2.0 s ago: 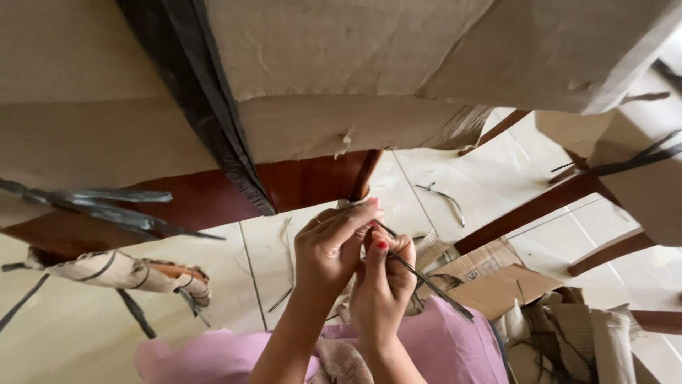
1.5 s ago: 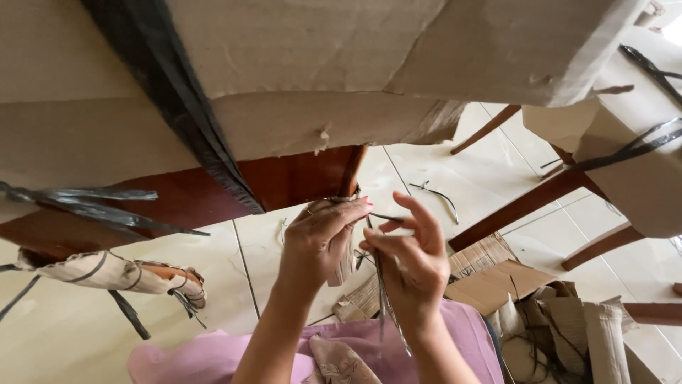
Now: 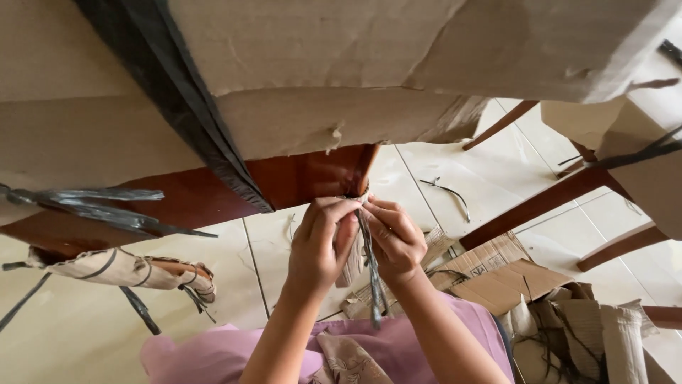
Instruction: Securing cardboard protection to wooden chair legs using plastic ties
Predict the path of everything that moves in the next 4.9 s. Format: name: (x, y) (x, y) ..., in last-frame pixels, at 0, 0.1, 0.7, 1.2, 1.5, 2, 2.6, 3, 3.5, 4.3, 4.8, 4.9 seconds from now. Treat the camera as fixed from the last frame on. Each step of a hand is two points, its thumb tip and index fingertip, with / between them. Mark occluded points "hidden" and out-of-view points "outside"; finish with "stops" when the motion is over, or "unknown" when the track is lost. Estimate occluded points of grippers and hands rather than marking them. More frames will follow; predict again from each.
black plastic tie: (364, 226) (362, 226) (336, 210) (345, 205) (345, 204) (346, 201) (342, 222) (345, 213) (351, 218) (343, 213) stops
left hand: (353, 211)/(359, 204) (354, 214)/(361, 206) (340, 210)/(338, 213) (349, 222)/(353, 220) (345, 218)/(348, 209) (347, 206)/(356, 212) (240, 222)/(273, 247) (341, 224)/(339, 209) (331, 213)/(338, 217) (318, 204)/(325, 213) (313, 210)/(320, 215) (312, 213)/(317, 221)
right hand: (362, 215)/(356, 216) (361, 213)/(358, 214) (371, 205)/(358, 210) (357, 212)/(356, 212) (354, 217)/(353, 220) (354, 218)/(356, 222) (352, 217)/(351, 220) (346, 220)/(347, 219) (385, 222)/(404, 223) (372, 252)/(403, 271) (375, 211)/(374, 232) (367, 209)/(375, 232)

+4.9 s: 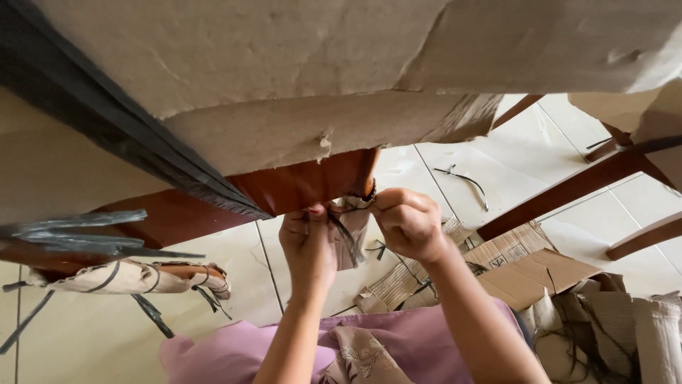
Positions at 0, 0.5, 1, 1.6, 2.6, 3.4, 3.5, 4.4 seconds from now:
black plastic tie: (347, 208) (351, 211) (343, 210) (344, 210) (359, 214) (350, 207) (353, 209) (362, 208)
left hand: (317, 207)/(322, 216) (340, 212)/(338, 205) (305, 275)/(302, 274) (354, 215)/(342, 211) (359, 225)/(365, 214) (355, 211)/(358, 213) (351, 213)/(358, 210) (332, 226)/(331, 190)
right hand: (375, 202)/(383, 227) (361, 200)/(378, 230) (365, 204)/(382, 227) (367, 200)/(381, 230) (361, 229)/(393, 241) (363, 218)/(363, 218) (362, 218)/(365, 214) (372, 208)/(363, 213)

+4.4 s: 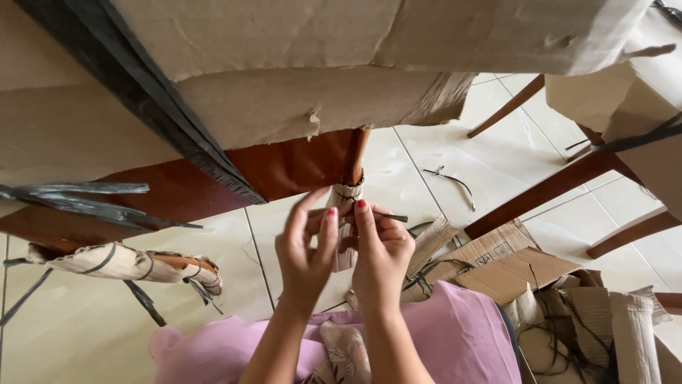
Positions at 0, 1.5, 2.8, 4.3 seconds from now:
left hand: (326, 220)/(325, 185) (341, 210)/(313, 196) (343, 210)/(341, 212) (335, 307)/(318, 298)
right hand: (365, 203)/(356, 208) (383, 206)/(378, 204) (387, 176)/(380, 182) (351, 285)/(360, 249)

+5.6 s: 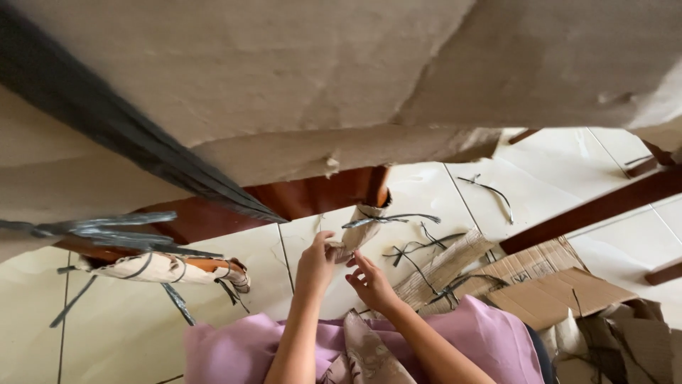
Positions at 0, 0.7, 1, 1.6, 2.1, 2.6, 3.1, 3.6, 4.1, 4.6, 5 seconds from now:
black plastic tie: (413, 266) (413, 266) (413, 266) (444, 283) (416, 310) (435, 250) (344, 207) (390, 242) (346, 212) (346, 220) (343, 222)
left hand: (335, 251)/(333, 237) (415, 306)/(422, 299) (428, 295)/(429, 296) (429, 291)/(436, 284) (389, 307)/(409, 305) (351, 269)/(340, 240) (380, 240)/(363, 220) (362, 221)/(354, 216) (354, 217)/(357, 218) (362, 215)/(356, 211) (356, 224)/(365, 223)
right hand: (347, 276)/(354, 246) (442, 341)/(443, 331) (446, 339)/(446, 328) (453, 330)/(451, 317) (435, 323)/(432, 316) (474, 276)/(474, 269) (404, 232)/(400, 225) (377, 241)/(374, 233) (378, 236)/(379, 242) (382, 234)/(376, 235) (379, 234)/(374, 233)

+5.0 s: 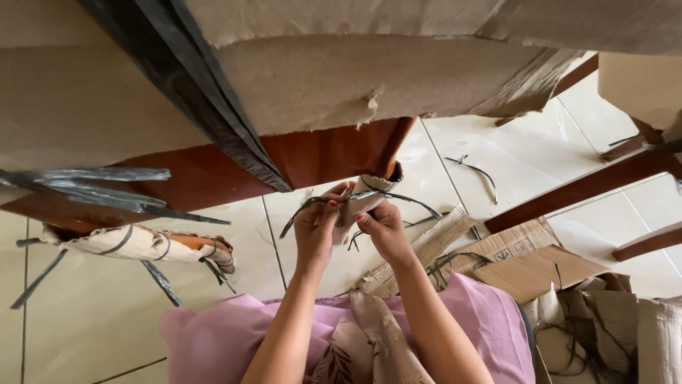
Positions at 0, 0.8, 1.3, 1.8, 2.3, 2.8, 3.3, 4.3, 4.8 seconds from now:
black plastic tie: (322, 201) (350, 218) (375, 208) (372, 213) (373, 224) (373, 217) (372, 218) (364, 215) (363, 215)
left hand: (335, 202)/(344, 200) (356, 226)/(366, 226) (370, 222)/(374, 208) (376, 229)/(378, 212) (366, 241)/(376, 241) (364, 220)/(363, 246) (373, 217)/(375, 220) (374, 221)/(373, 226) (370, 229)/(365, 240)
right hand: (358, 212)/(354, 212) (356, 214)/(360, 211) (394, 214)/(385, 206) (380, 218)/(369, 205) (371, 221)/(371, 220) (388, 221)/(381, 237) (404, 250)/(400, 241) (374, 210)/(377, 206) (369, 211)/(371, 206)

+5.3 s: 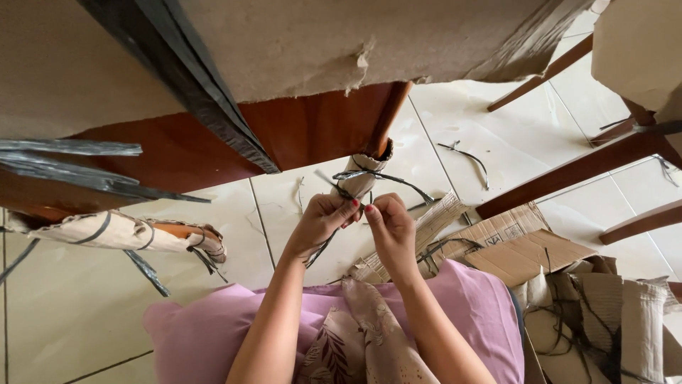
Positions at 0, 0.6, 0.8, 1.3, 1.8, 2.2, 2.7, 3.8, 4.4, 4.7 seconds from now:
black plastic tie: (352, 201) (352, 197) (344, 193) (350, 196) (352, 201) (354, 204) (354, 215) (348, 200) (360, 205) (359, 203)
left hand: (360, 201)/(353, 225) (313, 188)/(322, 201) (301, 186)/(313, 205) (312, 188)/(317, 210) (351, 215)/(349, 206) (352, 207)/(348, 199) (355, 207)/(349, 201) (352, 214)/(347, 209) (351, 207)/(357, 201) (357, 210)/(353, 204)
right hand: (367, 206)/(368, 219) (378, 226)/(385, 229) (371, 203)/(381, 209) (359, 199)/(379, 210) (360, 197)/(368, 196) (364, 213)/(363, 202) (345, 222)/(348, 217) (356, 201)/(354, 202) (369, 205)/(367, 197) (369, 204)/(367, 198)

